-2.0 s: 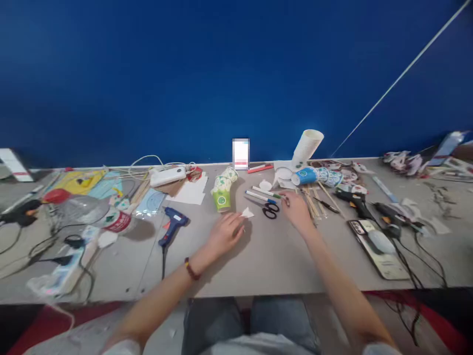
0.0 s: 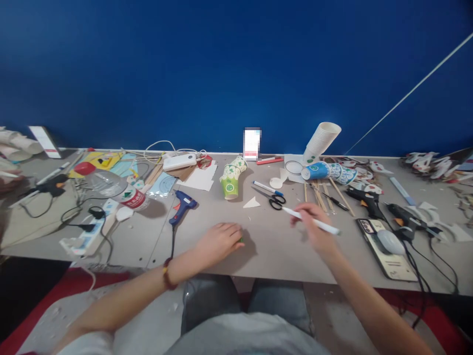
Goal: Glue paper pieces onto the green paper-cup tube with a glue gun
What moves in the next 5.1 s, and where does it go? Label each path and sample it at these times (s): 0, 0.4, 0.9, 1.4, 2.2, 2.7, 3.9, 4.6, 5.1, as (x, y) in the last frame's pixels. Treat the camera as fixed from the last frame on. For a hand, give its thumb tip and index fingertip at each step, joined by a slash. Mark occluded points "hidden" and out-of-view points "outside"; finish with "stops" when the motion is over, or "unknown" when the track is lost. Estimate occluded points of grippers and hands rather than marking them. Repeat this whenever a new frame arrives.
white marker with green end: (311, 221) (266, 205) (268, 203) (267, 204) (264, 206) (263, 204) (264, 205) (270, 195) (265, 204)
scissors with dark blue handles: (274, 199) (274, 199) (274, 199) (274, 199) (274, 199) (274, 199) (274, 199) (278, 188) (278, 183)
white paper disc: (276, 182) (276, 182) (276, 182) (276, 182) (276, 182) (276, 182) (276, 182) (273, 176) (271, 172)
green marker cap: (242, 242) hidden hidden hidden hidden hidden hidden (249, 224) (249, 225)
left hand: (242, 245)/(240, 240) (253, 224)/(252, 218) (249, 225)/(250, 220) stops
right hand: (300, 211)/(296, 212) (256, 200)/(253, 199) (259, 198)/(257, 198) (258, 200)/(256, 200) (257, 203)/(256, 200) (257, 205)/(255, 206) (257, 205)/(256, 207) (264, 194)/(263, 195) (258, 204)/(258, 205)

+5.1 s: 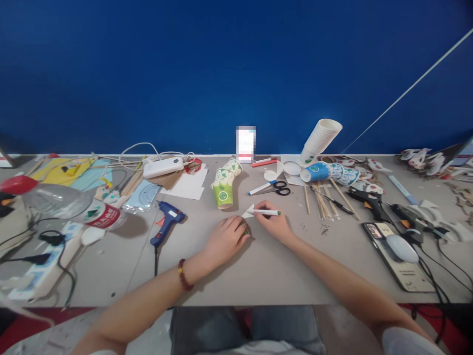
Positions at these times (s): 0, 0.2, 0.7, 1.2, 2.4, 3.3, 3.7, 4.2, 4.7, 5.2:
left hand: (247, 234)/(248, 230) (247, 235)/(248, 231) (247, 234)/(247, 230) (247, 234)/(248, 231) (247, 234)/(248, 230) (247, 234)/(248, 229) (247, 234)/(248, 230) (248, 232)/(250, 221) stops

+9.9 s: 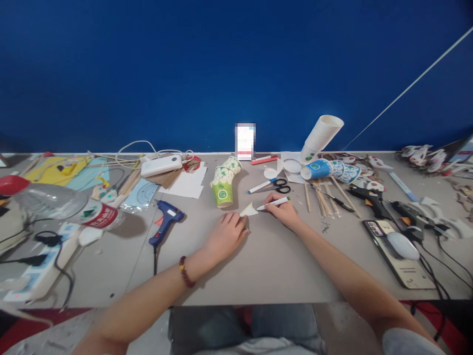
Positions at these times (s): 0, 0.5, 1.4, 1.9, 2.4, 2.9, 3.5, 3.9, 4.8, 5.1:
white marker with green end: (274, 203) (275, 203) (273, 207) (271, 205) (265, 204) stops
right hand: (266, 207)/(266, 208) (268, 207)/(267, 209) (264, 209)/(264, 209) (262, 207)/(261, 207) (256, 205)/(257, 205) (251, 206)/(252, 207) (252, 206)/(253, 207) (252, 206)/(254, 207) stops

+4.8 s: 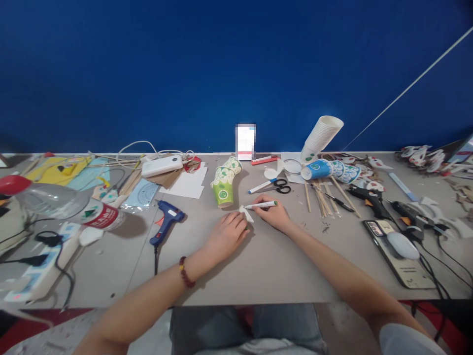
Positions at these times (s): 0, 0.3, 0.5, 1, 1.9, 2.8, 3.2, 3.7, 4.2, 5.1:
right hand: (254, 207)/(255, 208) (255, 208)/(255, 209) (256, 208)/(256, 209) (258, 209)/(257, 210) (260, 211)/(261, 212) (261, 212)/(262, 213) (260, 214)/(261, 215) (260, 212)/(262, 214) (261, 212)/(264, 213) (262, 203)/(263, 203)

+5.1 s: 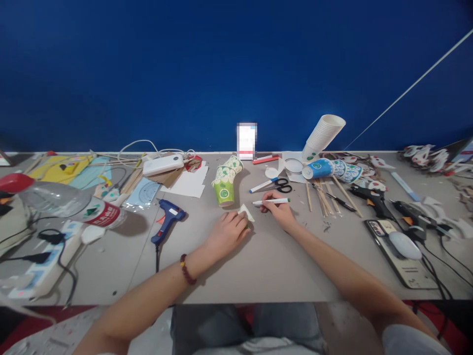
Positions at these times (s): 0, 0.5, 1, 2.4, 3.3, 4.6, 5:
left hand: (247, 229)/(248, 224) (249, 231)/(250, 225) (253, 239)/(256, 233) stops
right hand: (263, 202)/(264, 202) (262, 199)/(263, 200) (257, 206)/(260, 207) (256, 206)/(255, 208) (257, 208)/(256, 210) (257, 212)/(256, 213) (259, 213)/(256, 215)

